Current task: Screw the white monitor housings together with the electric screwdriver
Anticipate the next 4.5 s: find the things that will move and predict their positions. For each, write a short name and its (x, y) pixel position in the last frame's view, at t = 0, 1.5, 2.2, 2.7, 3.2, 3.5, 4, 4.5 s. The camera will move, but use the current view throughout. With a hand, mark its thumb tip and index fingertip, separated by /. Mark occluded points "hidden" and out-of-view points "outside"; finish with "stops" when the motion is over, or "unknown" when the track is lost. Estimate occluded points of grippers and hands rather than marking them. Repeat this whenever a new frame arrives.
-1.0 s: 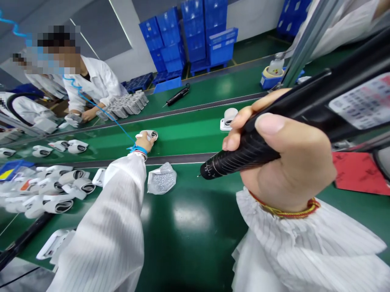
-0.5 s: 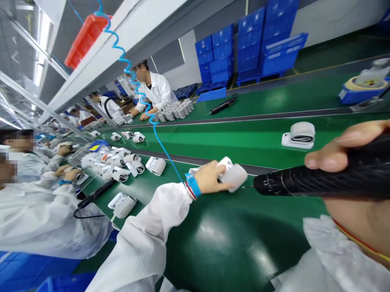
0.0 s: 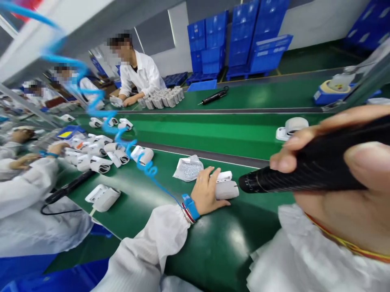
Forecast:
black electric screwdriver: (323, 162) (262, 148) (296, 145) (268, 137) (265, 138) (262, 140) (272, 143) (253, 154)
white monitor with grey cuff: (225, 187) (221, 196) (221, 188) (212, 134) (205, 128) stops
left hand: (230, 204)/(221, 171) (234, 212)/(226, 181) (232, 207)/(223, 172) (216, 143)/(204, 135) (197, 171)/(197, 173) (199, 170)/(197, 172) (210, 176)/(207, 177) (223, 192)/(216, 188)
right hand: (336, 147)/(315, 130) (232, 148)/(238, 157) (293, 120)/(296, 124) (252, 127)/(259, 130) (249, 129)/(254, 132) (245, 131)/(252, 134) (260, 132)/(262, 135) (238, 145)/(241, 145)

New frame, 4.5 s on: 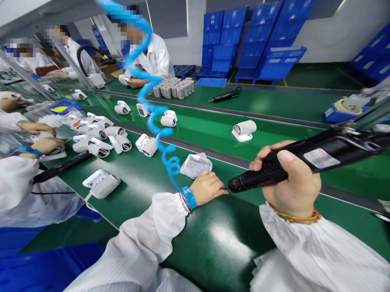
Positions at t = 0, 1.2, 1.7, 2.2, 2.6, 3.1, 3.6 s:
black electric screwdriver: (292, 162) (307, 164) (334, 171) (383, 184) (333, 164) (322, 160) (307, 158)
white monitor with grey cuff: (147, 145) (147, 144) (161, 142) (233, 200) (238, 204) stops
left hand: (229, 194)/(221, 188) (163, 145)/(138, 134) (174, 149)/(149, 135) (231, 218)/(230, 186) stops
right hand: (277, 150)/(275, 150) (306, 149)/(299, 146) unknown

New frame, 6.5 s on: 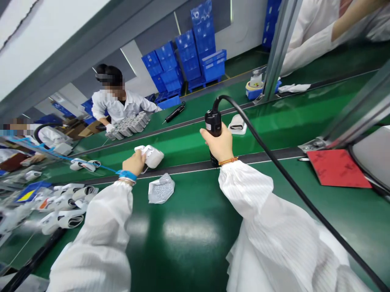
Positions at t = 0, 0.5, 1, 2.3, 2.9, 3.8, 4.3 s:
black electric screwdriver: (214, 131) (215, 132) (215, 132) (217, 132) (217, 133) (188, 156) (184, 158)
white monitor with grey cuff: (151, 157) (121, 184) (114, 184) stops
white monitor with grey cuff: (141, 154) (141, 154) (152, 151) (128, 187) stops
left hand: (146, 154)/(142, 155) (117, 179)/(108, 181) (150, 156)/(146, 145) (165, 188)/(165, 188) (170, 184)/(167, 188) (201, 195)/(199, 196) (201, 198)/(199, 200)
right hand: (202, 129)/(210, 130) (202, 131)/(210, 131) (202, 130)/(210, 131) (203, 130)/(212, 130) (203, 129)/(213, 129) (172, 149)/(180, 152) (167, 155)/(175, 155)

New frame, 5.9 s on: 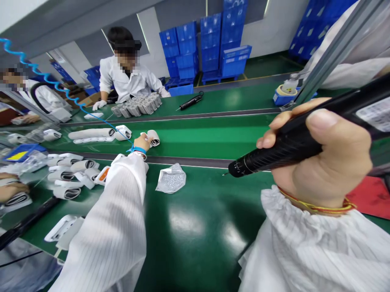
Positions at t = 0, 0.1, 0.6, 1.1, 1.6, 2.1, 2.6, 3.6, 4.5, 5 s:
black electric screwdriver: (311, 134) (316, 135) (294, 170) (248, 160) (234, 159) (231, 160) (227, 162) (243, 151) (242, 140) (237, 140)
white monitor with grey cuff: (152, 139) (159, 140) (202, 203) (202, 202) (202, 202) (202, 202) (203, 202) (205, 198) (207, 131) (207, 131)
left hand: (155, 135)/(150, 138) (159, 136)/(154, 139) (211, 205)/(208, 193) (217, 210)/(212, 181) (219, 212)/(213, 183) (218, 210)/(213, 183) (218, 211)/(214, 182) (218, 211)/(212, 180) (195, 155)/(193, 151) (175, 178)/(174, 180)

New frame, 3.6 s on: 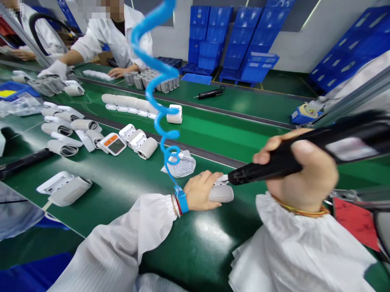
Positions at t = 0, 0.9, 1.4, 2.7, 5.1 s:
black electric screwdriver: (308, 152) (271, 144) (267, 142) (335, 159) (353, 173)
white monitor with grey cuff: (221, 190) (236, 124) stops
white monitor with grey cuff: (174, 114) (174, 114) (174, 114) (174, 114) (219, 186)
left hand: (220, 204)/(222, 174) (211, 146)/(209, 141) (183, 163)/(180, 165) (212, 183)/(211, 186) (219, 200)/(220, 168)
right hand: (295, 141)/(289, 140) (263, 129)/(266, 134) (256, 131)/(262, 136) (334, 141)/(311, 141) outside/(381, 143)

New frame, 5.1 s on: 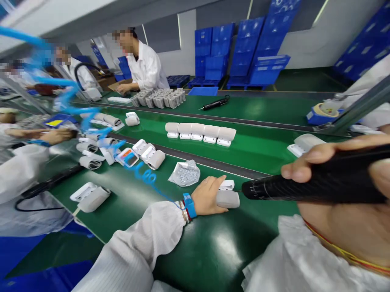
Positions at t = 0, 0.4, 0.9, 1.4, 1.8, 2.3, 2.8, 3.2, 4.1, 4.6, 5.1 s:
black electric screwdriver: (326, 178) (302, 160) (277, 161) (276, 160) (272, 160) (386, 149) (296, 145) (284, 146) (296, 149) (264, 169) (259, 172)
white monitor with grey cuff: (227, 195) (227, 197) (228, 198) (227, 197) (227, 196) (218, 177) (189, 131) (197, 135) stops
left hand: (228, 211)/(226, 176) (228, 209)/(228, 184) (228, 209)/(228, 184) (228, 207)/(227, 183) (227, 207)/(226, 185) (215, 190)/(207, 161) (188, 127)/(186, 129) (189, 166)/(188, 166) (191, 171)/(190, 176) (221, 194)/(213, 189) (222, 195)/(212, 189)
right hand: (372, 158)/(348, 148) (273, 151)/(272, 150) (254, 154)/(252, 157) (251, 153)/(248, 161) (244, 155)/(243, 162) outside/(372, 134) (280, 132)/(284, 137) (269, 135)/(273, 139) (289, 133)/(289, 140) (272, 153)/(272, 148) (267, 156)/(265, 151)

